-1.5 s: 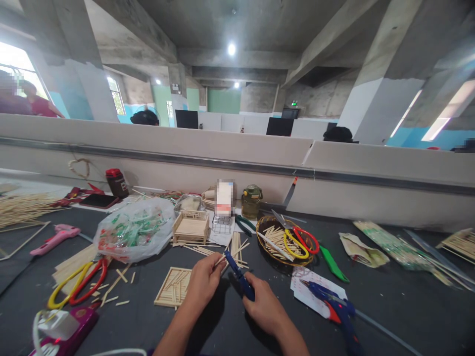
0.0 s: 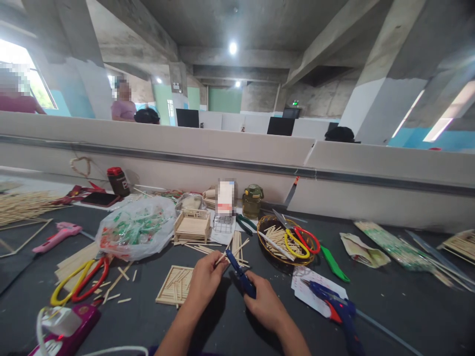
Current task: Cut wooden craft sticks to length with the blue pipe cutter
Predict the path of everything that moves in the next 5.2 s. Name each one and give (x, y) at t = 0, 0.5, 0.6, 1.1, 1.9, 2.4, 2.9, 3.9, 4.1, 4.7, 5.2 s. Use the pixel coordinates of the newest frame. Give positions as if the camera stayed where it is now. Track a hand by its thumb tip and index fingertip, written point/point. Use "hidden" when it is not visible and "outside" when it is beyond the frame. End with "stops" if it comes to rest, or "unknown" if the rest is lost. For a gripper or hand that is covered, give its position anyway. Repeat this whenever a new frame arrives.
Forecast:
blue pipe cutter: (240, 273) (240, 274) (240, 274) (240, 273) (241, 274) (240, 273) (240, 274) (241, 274) (243, 275) (254, 267) (254, 272)
wooden craft stick: (225, 266) (224, 267) (224, 268) (225, 266) (224, 267) (225, 265) (225, 266) (224, 268) (224, 268) (226, 261) (226, 253)
left hand: (227, 260)/(224, 271) (226, 261)/(220, 271) (226, 261)/(219, 271) (226, 261)/(223, 269) (226, 260)/(222, 270) (226, 261)/(223, 269) (226, 260)/(223, 271) (225, 259)/(220, 271) (228, 259)/(223, 270) (229, 256)/(227, 266) (227, 255)/(229, 249)
right hand: (249, 297)/(243, 292) (249, 299)/(243, 293) (249, 299)/(243, 293) (249, 297)/(241, 290) (250, 299)/(243, 292) (249, 297)/(242, 290) (250, 299)/(242, 293) (251, 300)/(243, 293) (254, 301)/(245, 282) (260, 283)/(258, 259) (255, 286)/(260, 265)

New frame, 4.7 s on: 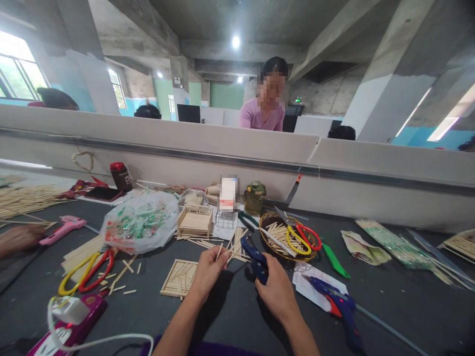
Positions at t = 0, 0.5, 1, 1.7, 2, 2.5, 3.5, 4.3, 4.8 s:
blue pipe cutter: (257, 262) (256, 267) (255, 275) stops
wooden measuring stick: (220, 251) (220, 250) (229, 248) (229, 249) (228, 249) (228, 248) (227, 252) (228, 253) (231, 258)
wooden craft stick: (229, 256) (229, 248) (243, 258) (242, 266) (242, 266) (241, 265) (240, 271) (240, 264) (246, 259)
left hand: (232, 251)/(230, 261) (230, 250)/(233, 244) (237, 262)/(243, 266) (240, 267)/(244, 273) (239, 268)/(244, 273) (239, 267)/(244, 272) (246, 272)/(240, 287) (247, 267)/(246, 280) (245, 259)/(249, 258)
right hand: (262, 277)/(260, 255) (257, 280)/(262, 261) (257, 264)/(257, 248) (253, 268)/(248, 262) (253, 267)/(247, 263) (252, 266)/(247, 264) (254, 273)/(249, 275) (255, 266)/(250, 270) (259, 261)/(251, 258)

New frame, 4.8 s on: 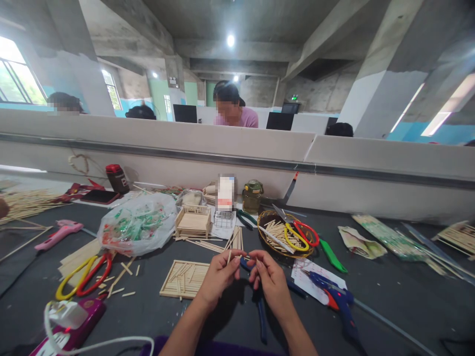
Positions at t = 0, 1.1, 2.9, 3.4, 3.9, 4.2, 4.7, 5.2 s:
wooden measuring stick: (229, 257) (235, 261) hidden (221, 255) (223, 250) (230, 251) (221, 258) (229, 258)
wooden craft stick: (243, 257) (246, 260) hidden (240, 243) (237, 242) hidden hidden hidden
short wooden stick offcut: hidden hidden hidden (250, 282) (254, 273) (244, 263) (247, 259) (261, 250)

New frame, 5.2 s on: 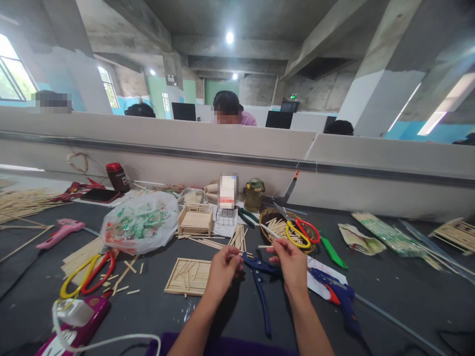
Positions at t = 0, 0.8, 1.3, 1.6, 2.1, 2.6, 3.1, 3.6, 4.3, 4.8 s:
wooden measuring stick: (233, 255) (227, 248) (227, 248) (228, 246) (224, 256) (230, 246) (230, 246) (231, 244) (230, 243) (231, 240)
wooden craft stick: hidden hidden (243, 241) (240, 237) (248, 238) (253, 245) (254, 255) (252, 251) (247, 236) (249, 244)
left hand: (243, 255)/(240, 253) (223, 254)/(224, 249) (222, 256)/(223, 258) (223, 256)/(222, 260) (226, 245)/(227, 252) (235, 247)/(234, 250) (245, 255)/(242, 257) (248, 260)/(244, 258) (245, 263)/(240, 262) (241, 269)/(237, 261)
right hand: (274, 241)/(273, 241) (290, 237)/(286, 231) (249, 241)/(248, 243) (243, 240)/(243, 238) (245, 237)/(245, 236) (253, 244)/(251, 240) (257, 239)/(248, 254) (265, 242)/(262, 231) (239, 254)/(237, 259) (239, 267)/(234, 264)

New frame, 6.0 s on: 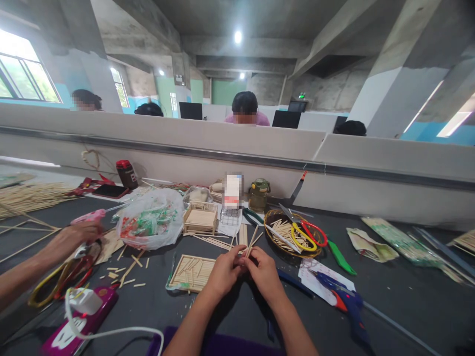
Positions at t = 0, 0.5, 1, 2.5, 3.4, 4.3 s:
wooden craft stick: (252, 240) (247, 249) (242, 259) (235, 253) (247, 240) (265, 250)
clear and green plastic wrapper: (174, 278) (174, 278) hidden (164, 234) hidden hidden
right hand: (245, 256)/(243, 258) (192, 289)/(196, 282) unknown

